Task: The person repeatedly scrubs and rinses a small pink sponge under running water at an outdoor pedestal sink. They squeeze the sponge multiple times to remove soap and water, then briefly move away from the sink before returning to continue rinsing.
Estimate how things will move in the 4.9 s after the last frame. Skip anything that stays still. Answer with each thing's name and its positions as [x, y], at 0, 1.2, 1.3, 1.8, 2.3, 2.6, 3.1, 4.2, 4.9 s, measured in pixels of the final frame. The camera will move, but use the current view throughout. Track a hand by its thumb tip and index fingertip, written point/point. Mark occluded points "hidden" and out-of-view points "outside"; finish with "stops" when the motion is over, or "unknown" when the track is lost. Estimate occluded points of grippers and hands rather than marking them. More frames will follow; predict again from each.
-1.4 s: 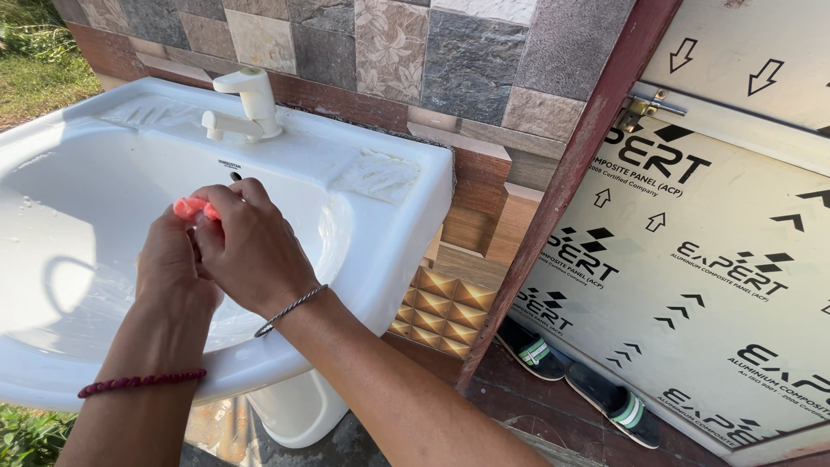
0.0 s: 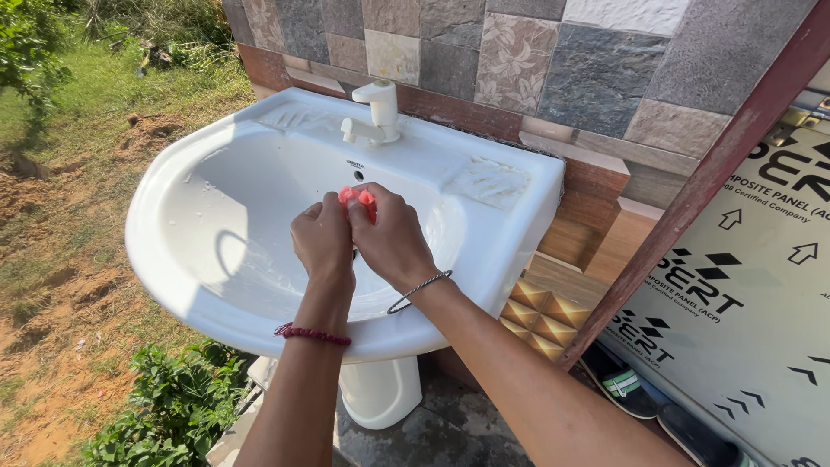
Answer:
small pink sponge: [358, 198] [352, 223] [359, 222] [384, 210] [377, 205] [375, 247] [453, 400] outside outside
white plastic ring: hidden [288, 236] hidden hidden hidden hidden [373, 362] outside outside
left hand: [333, 198]/[345, 221] [302, 213]/[313, 220] [301, 203]/[338, 219] [340, 214]/[370, 238] [323, 211]/[365, 230] [310, 207]/[359, 211] [342, 313]/[367, 312] outside outside
right hand: [353, 200]/[352, 203] [347, 222]/[349, 212] [346, 224]/[341, 217] [378, 213]/[377, 216] [369, 202]/[365, 201] [371, 258]/[351, 230] [449, 404]/[423, 372] outside outside

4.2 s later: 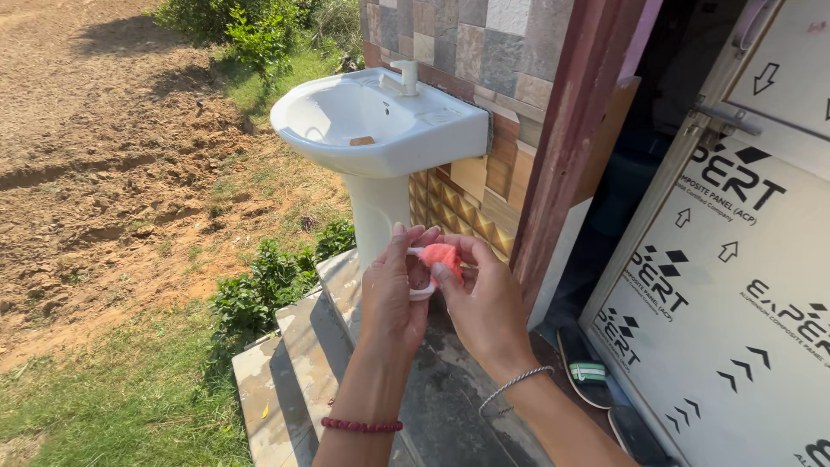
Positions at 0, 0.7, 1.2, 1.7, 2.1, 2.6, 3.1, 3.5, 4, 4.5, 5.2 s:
small pink sponge: [441, 259] outside outside outside outside outside outside outside outside outside outside
white plastic ring: [419, 274] outside outside outside outside outside outside outside outside outside outside
left hand: [395, 231]/[418, 233] [597, 446]/[600, 446] outside outside outside outside outside outside outside outside outside
right hand: [436, 267]/[444, 243] outside outside outside outside outside outside outside outside outside outside

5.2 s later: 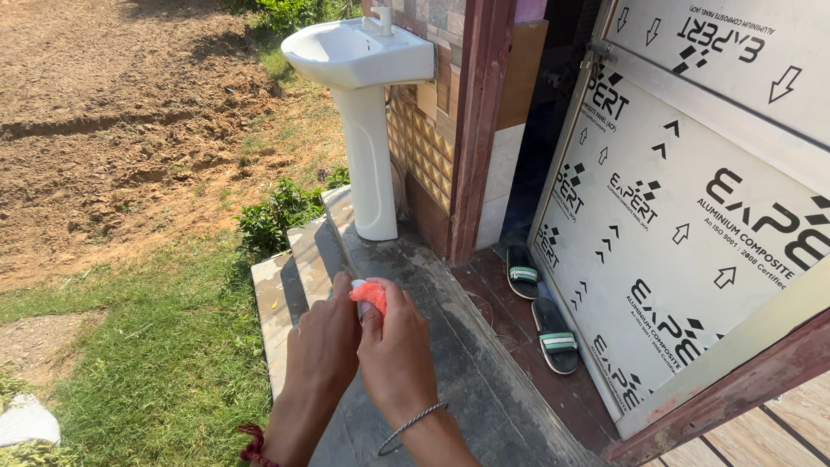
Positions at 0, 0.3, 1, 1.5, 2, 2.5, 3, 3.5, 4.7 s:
small pink sponge: [370, 294] [353, 285] [366, 255] [361, 235] [362, 193] [348, 165] [323, 170] [346, 188] [360, 415]
white plastic ring: [358, 285] [337, 276] [351, 248] [342, 243] [343, 204] [333, 176] hidden hidden hidden
left hand: [356, 314]/[344, 307] [344, 289]/[347, 288] [352, 271]/[340, 267] [353, 250]/[351, 267] [358, 207]/[352, 222] [340, 178]/[357, 185] [315, 169]/[342, 185] [331, 180]/[355, 170] [327, 364]/[354, 362]
right hand: [365, 301]/[367, 286] [348, 292]/[350, 283] [360, 258]/[362, 258] [357, 236]/[359, 240] [357, 190]/[361, 194] [342, 163]/[343, 163] [321, 176]/[326, 173] [335, 176]/[357, 160] [351, 411]/[334, 393]

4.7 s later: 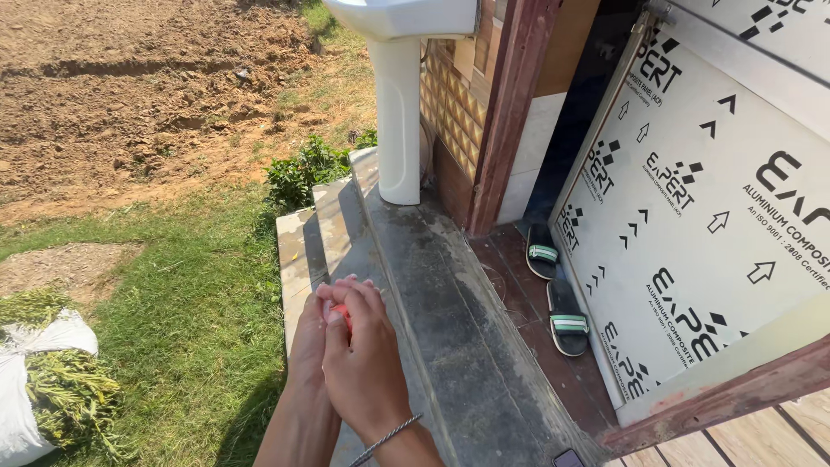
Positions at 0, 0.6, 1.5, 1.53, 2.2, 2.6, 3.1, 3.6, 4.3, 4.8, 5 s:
small pink sponge: [341, 314] [289, 302] [357, 267] [359, 266] [359, 243] [338, 231] [338, 211] [339, 210] [329, 199] [324, 200] [321, 201]
white plastic ring: hidden [278, 279] [335, 279] [337, 279] [330, 264] [312, 252] [315, 226] [316, 229] [315, 225] [308, 222] [305, 224]
left hand: [324, 283]/[348, 285] [259, 259]/[292, 259] [332, 231]/[342, 241] [335, 238]/[344, 244] [324, 254]/[310, 265] [312, 235]/[304, 254] [333, 229]/[331, 259] [332, 224]/[330, 255] [325, 222]/[327, 251] [323, 225]/[320, 253] [317, 232]/[303, 248]
right hand: [332, 307]/[322, 294] [298, 314]/[282, 292] [349, 265]/[340, 254] [353, 265]/[342, 253] [356, 236]/[355, 233] [329, 222]/[330, 229] [332, 209]/[324, 210] [334, 206]/[326, 208] [326, 198]/[317, 201] [322, 201]/[314, 203] [316, 199]/[310, 198]

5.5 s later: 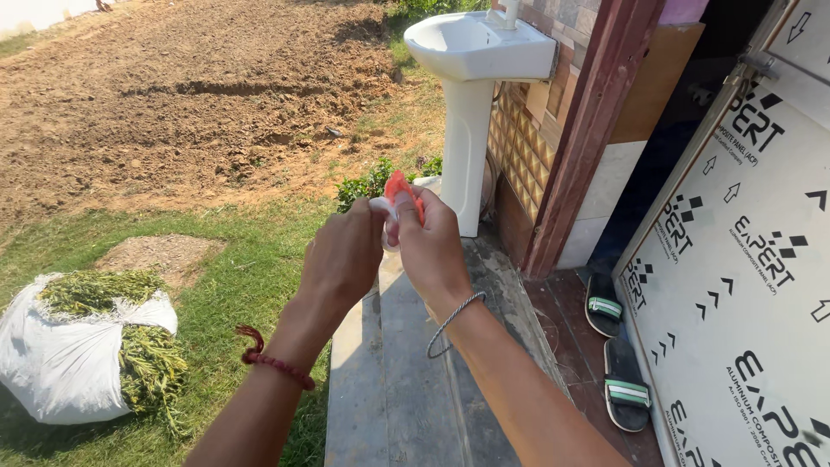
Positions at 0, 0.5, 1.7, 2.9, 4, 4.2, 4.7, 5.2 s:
small pink sponge: [402, 192] [451, 165] [371, 158] [485, 39] [514, 62] [514, 59] [528, 84] [527, 84]
white plastic ring: [386, 221] [427, 181] [362, 166] [471, 64] [503, 81] [506, 81] [524, 106] hidden
left hand: [374, 222]/[372, 232] [440, 189]/[443, 212] [350, 176]/[344, 173] [470, 59]/[467, 72] [501, 83]/[499, 84] [511, 89]/[517, 99] [523, 116]/[535, 112] [514, 108]/[512, 108]
right hand: [397, 186]/[383, 199] [451, 163]/[442, 162] [367, 155]/[365, 158] [483, 36]/[479, 41] [512, 62]/[515, 68] [513, 57]/[517, 62] [525, 82]/[531, 85] [526, 80]/[531, 84]

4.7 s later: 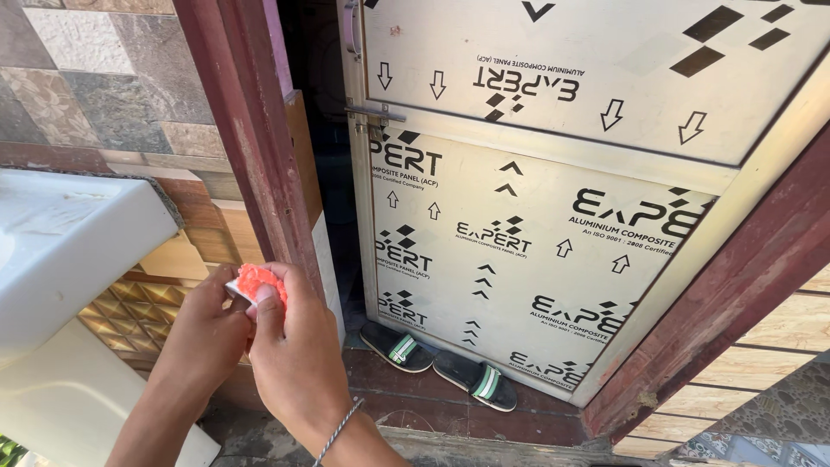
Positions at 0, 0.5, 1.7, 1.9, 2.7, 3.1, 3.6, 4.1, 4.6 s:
small pink sponge: [259, 283] [261, 286] [251, 301] [249, 298] [156, 270] [104, 265] outside outside outside
white plastic ring: [239, 292] hidden [228, 302] [224, 299] [154, 293] [121, 287] outside outside outside
left hand: [257, 308]/[260, 284] [235, 313]/[225, 312] [241, 313]/[235, 318] [239, 311]/[232, 313] [159, 308]/[150, 313] [115, 305]/[111, 311] outside outside outside
right hand: [261, 288]/[258, 276] [261, 285]/[259, 277] [252, 301]/[248, 292] [254, 301]/[248, 291] [150, 272]/[156, 270] [97, 268]/[103, 260] outside outside outside

